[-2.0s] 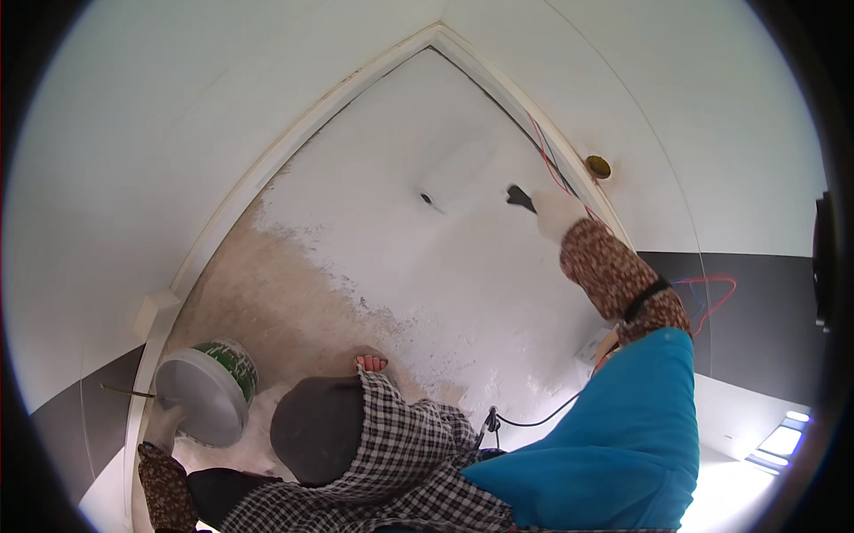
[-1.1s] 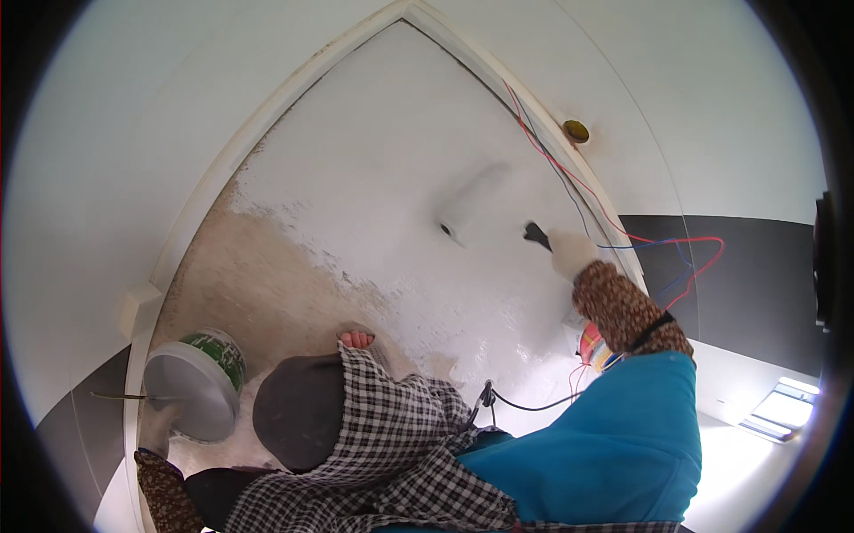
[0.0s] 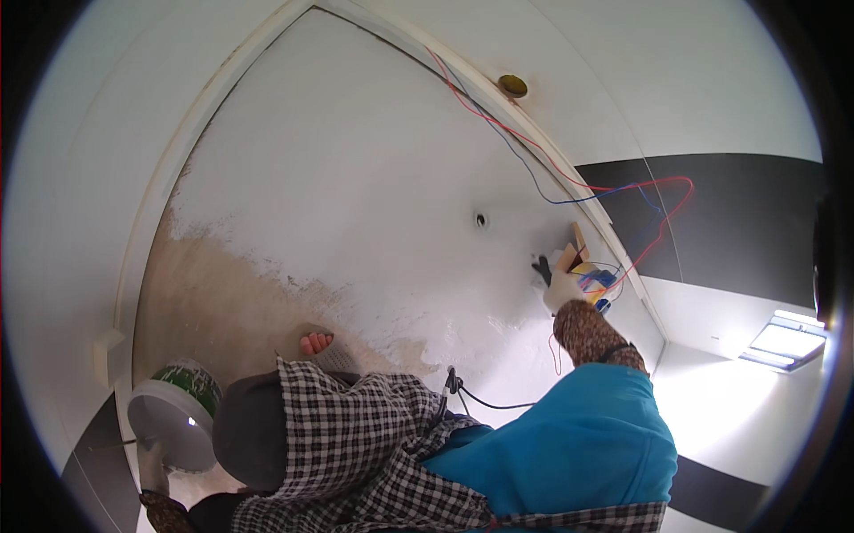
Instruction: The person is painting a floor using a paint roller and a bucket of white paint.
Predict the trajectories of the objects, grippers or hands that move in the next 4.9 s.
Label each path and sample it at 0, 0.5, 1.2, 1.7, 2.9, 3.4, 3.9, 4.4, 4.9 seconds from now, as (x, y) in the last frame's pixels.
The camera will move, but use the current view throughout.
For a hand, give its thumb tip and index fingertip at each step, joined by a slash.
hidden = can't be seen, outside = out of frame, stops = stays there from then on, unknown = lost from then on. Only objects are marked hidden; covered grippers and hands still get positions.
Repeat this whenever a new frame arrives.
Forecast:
paint roller: (504, 217) (541, 183) (543, 192) (536, 190) (445, 228) (313, 142) (352, 139) (479, 322) (497, 446)
white and green paint bucket: (175, 416) (166, 414) (168, 418) (169, 419) (183, 417) (177, 400) (182, 403) (186, 402) (193, 373)
thin green stirring stick: (131, 441) (111, 447) (115, 449) (115, 449) hidden (120, 404) (135, 404) (129, 407) (133, 379)
left hand: (161, 442)/(151, 422) (157, 446)/(151, 433) (158, 450)/(150, 435) (156, 449)/(149, 437) (171, 440)/(156, 414) (170, 408)/(164, 406) (146, 397)/(162, 395) (157, 412)/(164, 401) (156, 380)/(161, 368)
right hand: (549, 287)/(551, 278) (551, 260)/(551, 260) (554, 277)/(556, 274) (547, 271)/(551, 272) (499, 303)/(501, 288) (365, 177)/(358, 165) (429, 175)/(427, 163) (528, 380)/(529, 374) (490, 506)/(496, 500)

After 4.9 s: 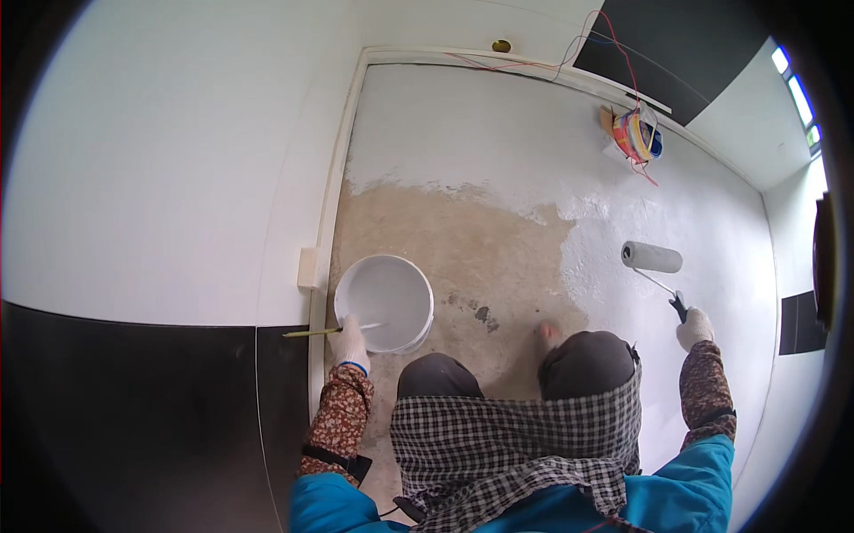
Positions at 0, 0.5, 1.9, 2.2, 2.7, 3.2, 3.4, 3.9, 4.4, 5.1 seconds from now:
paint roller: (653, 259) (590, 229) (523, 245) (537, 232) (577, 192) (538, 146) (534, 121) (562, 219) (501, 113) (492, 132)
white and green paint bucket: (384, 304) (375, 307) (469, 277) (462, 276) (458, 280) (449, 291) stops
thin green stirring stick: (320, 332) (311, 337) (417, 270) (408, 276) (405, 285) (382, 307) (381, 304) (382, 310) stops
left hand: (349, 316)/(350, 319) (345, 323)/(350, 317) (444, 279)/(430, 276) (432, 281)/(419, 281) (427, 288)/(415, 287) (417, 297)/(408, 294) stops
right hand: (684, 325)/(687, 320) (589, 320)/(592, 323) (568, 332)/(576, 328) (581, 328)/(579, 328) (581, 250)/(581, 261) (538, 182)/(538, 193) (535, 152)/(536, 163) (597, 265)/(600, 278) (521, 144)/(528, 161) (526, 158)/(536, 173)

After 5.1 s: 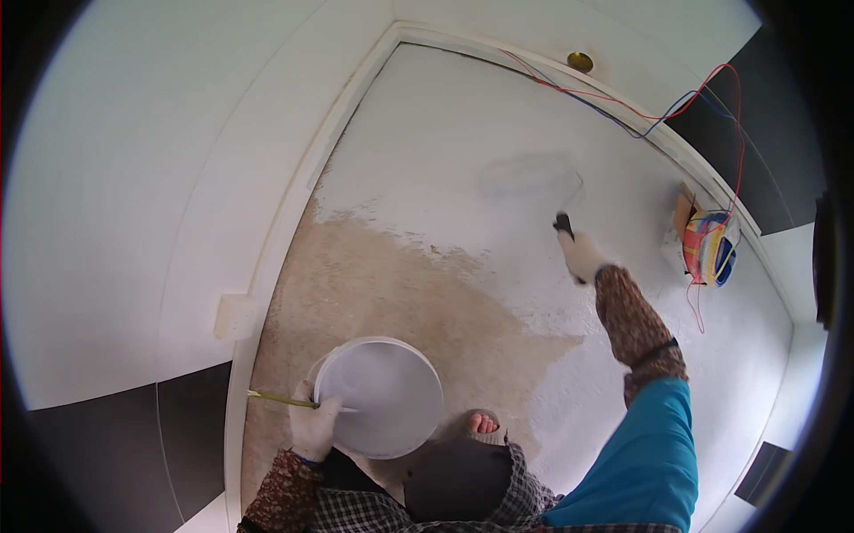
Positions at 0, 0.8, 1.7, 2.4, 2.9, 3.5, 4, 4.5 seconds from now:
paint roller: (528, 179) (588, 280) (649, 372) (566, 451) (557, 464) (565, 453) (557, 473) (575, 475)
white and green paint bucket: (378, 397) (372, 396) (365, 374) (389, 366) (381, 356) (371, 331) (370, 308) (380, 290)
thin green stirring stick: (294, 401) (284, 394) (280, 357) (323, 340) (301, 327) (289, 293) (295, 282) (318, 264)
left hand: (336, 400)/(332, 377) (328, 393)/(325, 374) (320, 368)/(326, 357) (342, 357)/(341, 346) (333, 349)/(336, 336) (337, 320)/(341, 307) (334, 302)/(332, 284) (339, 279)/(343, 264)
right hand: (560, 233)/(567, 255) (628, 334)/(640, 343) (621, 411)/(608, 427) (533, 484)/(529, 492) (532, 498)/(516, 511) (527, 484)/(515, 487) (521, 506)/(507, 509) (517, 511)/(504, 509)

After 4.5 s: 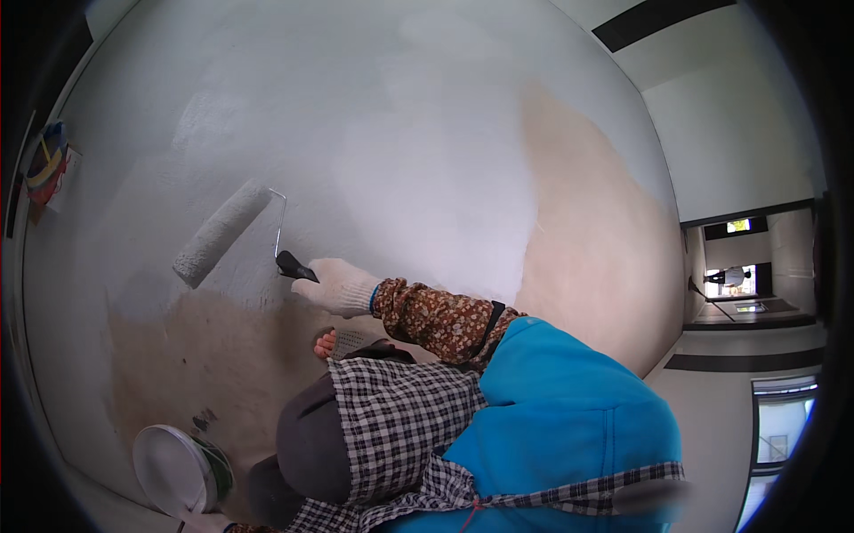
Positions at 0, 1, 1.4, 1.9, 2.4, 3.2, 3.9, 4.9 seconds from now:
paint roller: (224, 235) (205, 254) (211, 254) (220, 258) (235, 262) (239, 316) (94, 254) (224, 357)
white and green paint bucket: (181, 470) (191, 440) (190, 438) (208, 473) (215, 502) (260, 526) (277, 522) (264, 506)
thin green stirring stick: (183, 524) (159, 484) (156, 479) (187, 520) outside outside outside outside
left hand: (180, 509)/(179, 502) (179, 474)/(176, 466) (180, 473)/(175, 469) (200, 508)/(199, 504) (208, 532)/(211, 531) outside outside outside/(281, 532)
right hand: (301, 285)/(320, 292) (304, 296)/(322, 297) (310, 293)/(327, 294) (311, 288)/(328, 286) (324, 285)/(340, 281) (306, 297)/(322, 311) (121, 266)/(133, 269) (283, 336)/(298, 328)

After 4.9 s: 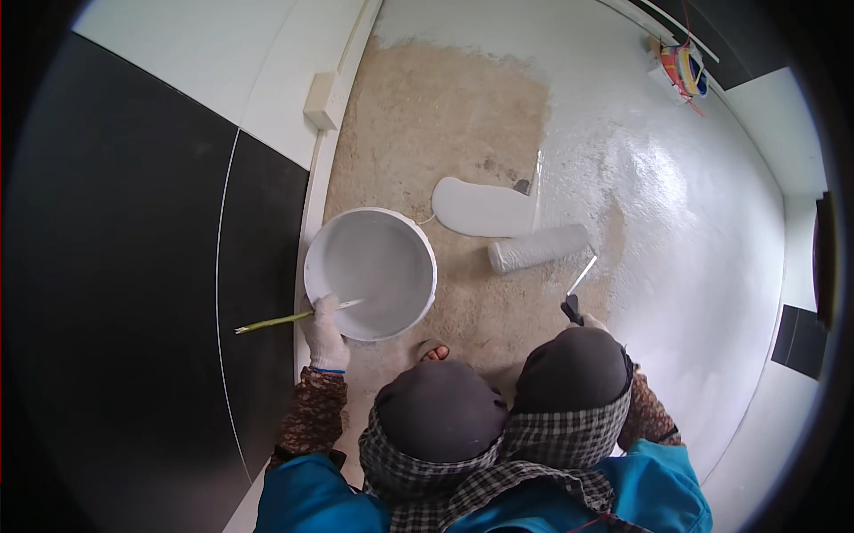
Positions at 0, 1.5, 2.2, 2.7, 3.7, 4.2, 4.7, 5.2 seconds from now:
paint roller: (540, 249) (482, 123) (459, 219) (413, 69) (423, 20) (411, 42) (400, 105) (378, 189)
white and green paint bucket: (371, 273) (373, 274) (361, 353) (360, 365) (367, 373) (368, 367) (364, 357) (360, 350)
thin green stirring stick: (287, 318) (290, 318) (296, 408) (296, 420) (306, 428) (306, 423) (301, 408) (295, 396)
left hand: (328, 300)/(327, 284) (338, 301)/(338, 288) (331, 379)/(328, 364) (330, 391)/(321, 375) (338, 401)/(328, 388) (341, 400)/(332, 385) (333, 385)/(326, 368) (331, 377)/(325, 359)
right hand: (575, 321)/(574, 330) (512, 186)/(517, 202) (504, 287)/(514, 292) (419, 115)/(422, 129) (420, 67)/(426, 64) (407, 107)/(413, 101) (396, 182)/(401, 175) (411, 267)/(415, 262)

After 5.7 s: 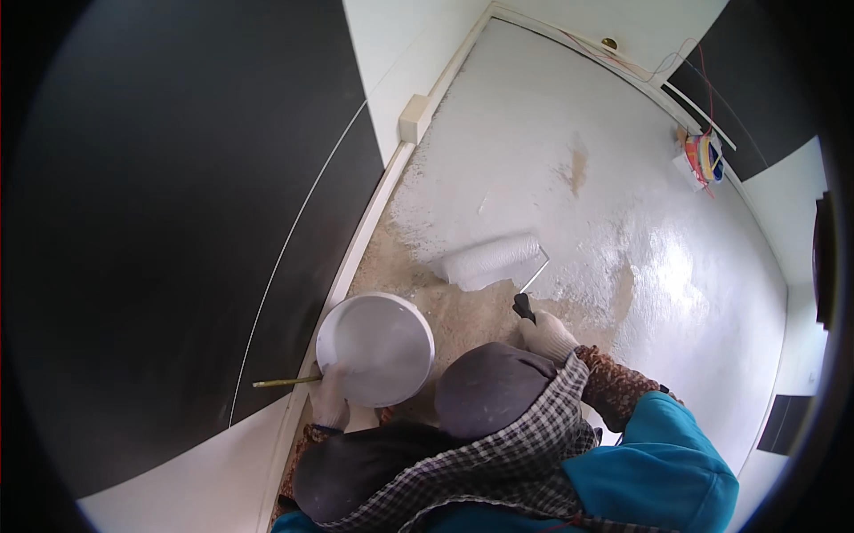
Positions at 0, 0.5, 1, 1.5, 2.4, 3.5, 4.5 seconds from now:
paint roller: (492, 259) (520, 130) (517, 95) (547, 110) (588, 178) (574, 448) (672, 220)
white and green paint bucket: (375, 349) (363, 366) (354, 387) (346, 384) (360, 357) (359, 323) (343, 341)
thin green stirring stick: (294, 381) (283, 398) (278, 418) (270, 412) (277, 387) (281, 342) (271, 366)
left hand: (339, 370)/(337, 358) (329, 382)/(321, 370) (330, 423)/(324, 406) (321, 419)/(315, 400) (326, 369)/(327, 359) (337, 365)/(336, 333) (309, 353)/(313, 346)
right hand: (524, 320)/(532, 325) (504, 174)/(508, 180) (523, 140)/(526, 147) (569, 147)/(575, 160) (604, 224)/(609, 239) (551, 499)/(566, 484) (663, 247)/(667, 241)

